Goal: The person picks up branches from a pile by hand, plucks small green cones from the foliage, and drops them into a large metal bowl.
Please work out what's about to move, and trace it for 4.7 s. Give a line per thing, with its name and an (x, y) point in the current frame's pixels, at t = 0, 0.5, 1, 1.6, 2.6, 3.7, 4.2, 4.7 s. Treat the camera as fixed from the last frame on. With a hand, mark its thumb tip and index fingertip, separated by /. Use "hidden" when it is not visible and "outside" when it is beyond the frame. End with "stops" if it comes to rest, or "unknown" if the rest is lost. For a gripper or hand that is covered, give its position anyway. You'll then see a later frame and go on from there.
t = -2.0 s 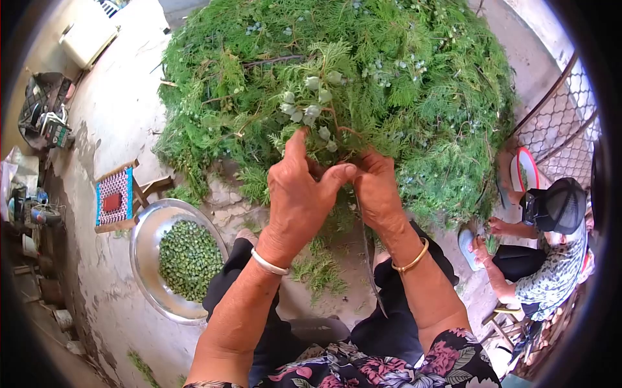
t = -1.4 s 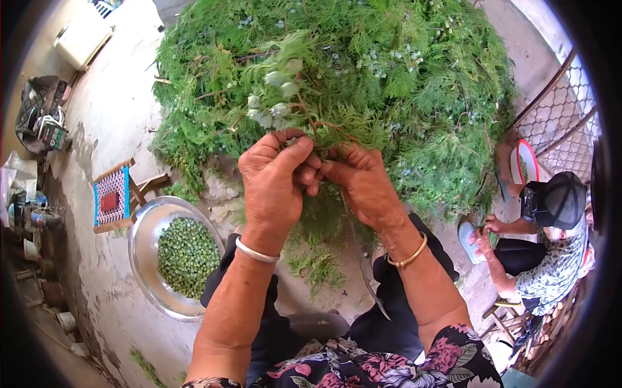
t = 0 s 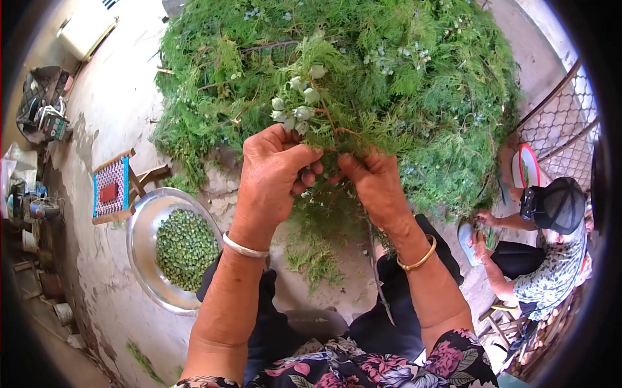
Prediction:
cypress branch with long bare stem: (338, 155) (346, 146) (357, 146) (343, 149) (356, 160) (401, 161) (397, 149) (379, 145)
handful of small green cones: (303, 173) (268, 143) (286, 169) (275, 161) (290, 161) (139, 219) hidden hidden
left hand: (320, 143)/(313, 147) (260, 114)/(275, 115) (298, 129)/(298, 133) (283, 130)/(284, 124) (289, 123)/(297, 124) (136, 199)/(132, 194) (150, 252)/(137, 246) (332, 157)/(309, 115)
right hand: (342, 156)/(328, 140) (350, 145)/(341, 143) (355, 139)/(356, 130) (339, 153)/(337, 146) (372, 144)/(365, 149) (426, 123)/(400, 129) (426, 116)/(407, 127) (414, 110)/(399, 132)

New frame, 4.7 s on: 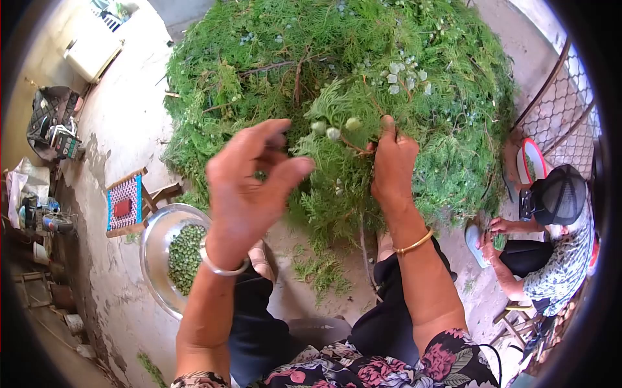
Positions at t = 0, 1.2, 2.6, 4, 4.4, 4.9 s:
cypress branch with long bare stem: (358, 150) (353, 160) (359, 152) (371, 172) (365, 187) (346, 170)
handful of small green cones: hidden (277, 173) (311, 177) (337, 195) hidden hidden
left hand: (301, 162)/(280, 128) (298, 164)/(295, 146) (337, 173)/(333, 156) (357, 195)/(356, 186) (322, 190)/(313, 183) (276, 156)/(277, 158)
right hand: (388, 115)/(375, 137) (364, 135)/(370, 145) (365, 149)/(356, 146) (383, 128)/(379, 140) (405, 115)/(396, 126) (358, 138)/(346, 133)

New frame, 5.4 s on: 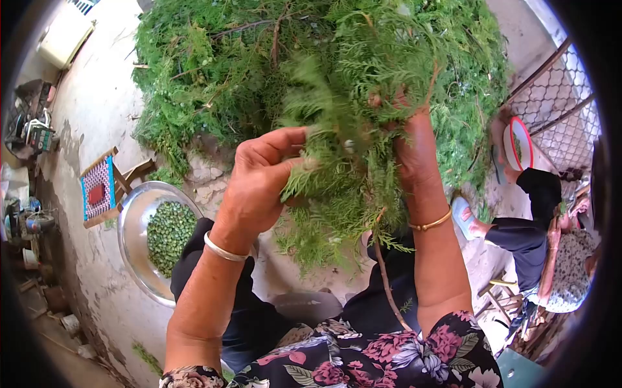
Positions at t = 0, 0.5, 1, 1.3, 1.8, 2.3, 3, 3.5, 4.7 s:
cypress branch with long bare stem: (364, 141) (361, 147) (390, 133) (384, 132) (383, 132) (417, 137) (393, 134) (348, 114) (298, 125)
left hand: (307, 154)/(311, 136) (283, 140)/(277, 132) (245, 125)/(264, 131) (305, 139)/(311, 141) (321, 176)/(309, 191) (122, 214)/(121, 213) (296, 135)/(296, 139) (285, 116)/(281, 106) (272, 121)/(224, 79)
right hand: (393, 81)/(385, 82) (385, 81)/(375, 86) (434, 94)/(422, 98) (416, 89)/(406, 88) (431, 77)/(418, 82) (453, 100)/(440, 84) (425, 69)/(401, 62) (358, 102)/(365, 89) (305, 122)/(304, 117)

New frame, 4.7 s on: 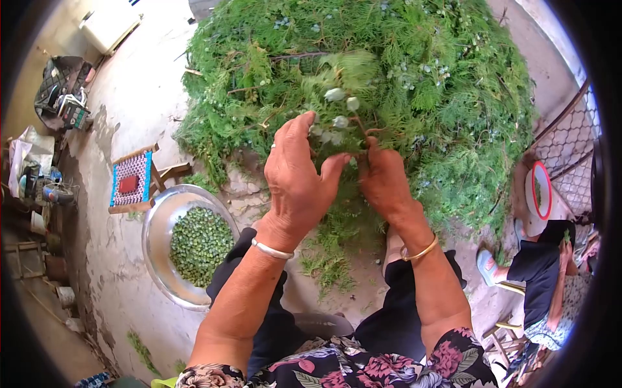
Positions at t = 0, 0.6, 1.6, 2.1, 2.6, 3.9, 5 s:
cypress branch with long bare stem: (355, 160) (369, 182) (367, 182) (381, 175) (376, 178) (367, 178) (377, 175)
left hand: (341, 156)/(311, 112) (335, 159)/(319, 136) (258, 116)/(259, 118) (341, 156)/(341, 151) (268, 119)/(275, 131) (318, 145)/(320, 148) (350, 146)/(326, 134)
right hand: (362, 158)/(361, 154) (383, 181)/(382, 182) (393, 184)/(392, 185) (403, 180)/(399, 173) (401, 182)/(400, 179) (392, 178)/(392, 172) (389, 186)/(389, 188)

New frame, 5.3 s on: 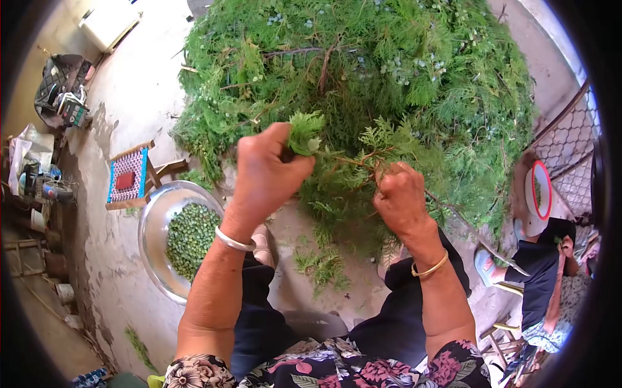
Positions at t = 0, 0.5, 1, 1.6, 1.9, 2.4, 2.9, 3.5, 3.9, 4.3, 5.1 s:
cypress branch with long bare stem: (358, 173) (364, 169) (355, 165) (349, 170) (349, 173) (351, 179) (350, 175) (371, 170) (366, 179) (365, 181) (373, 178)
handful of small green cones: hidden hidden hidden hidden hidden hidden hidden (225, 127) (303, 161) hidden hidden
left hand: (295, 152)/(294, 141) (274, 133)/(286, 125) (309, 139)/(305, 122) (306, 128)/(313, 116) (299, 126)/(305, 116) (285, 132)/(286, 131) (306, 147)/(306, 129) (210, 109)/(224, 110) (302, 131)/(318, 131) (307, 155)/(300, 147) (319, 157)/(317, 155)
right hand: (384, 184)/(384, 182) (395, 180)/(386, 158) (375, 185)/(370, 172) (369, 191)/(361, 175) (372, 190)/(362, 175) (376, 193)/(376, 190) (374, 185)/(365, 169) (390, 189)/(391, 186) (377, 195)/(377, 194) stops

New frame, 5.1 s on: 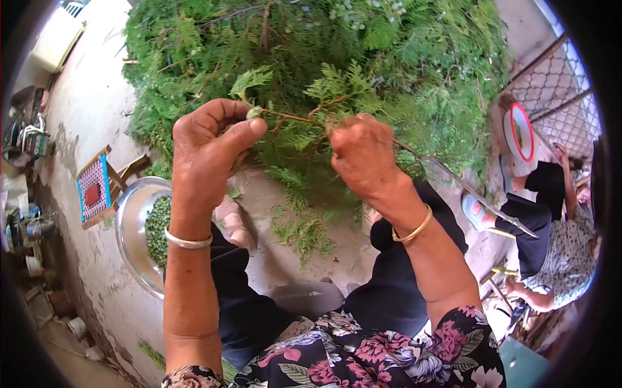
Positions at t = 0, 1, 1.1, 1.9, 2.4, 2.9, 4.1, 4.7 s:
cypress branch with long bare stem: (330, 131) (402, 108) (399, 103) (276, 167) (65, 332) outside hidden hidden
cypress branch with thick brown stem: (266, 27) (266, 27) (266, 27) (266, 27) (266, 27) (266, 27) (266, 27) (278, 19)
left hand: (254, 117)/(253, 116) (130, 214)/(118, 206) (158, 208)/(151, 196) (233, 329)/(245, 324) (134, 366)/(146, 365) outside (274, 107)/(259, 96) (280, 41)/(273, 44)
right hand: (340, 146)/(341, 149) (471, 98)/(466, 99) (465, 97)/(462, 99) (401, 154)/(376, 129) (317, 245)/(319, 239) (269, 242)/(279, 240) (329, 183)/(336, 177) (361, 159)/(361, 158)

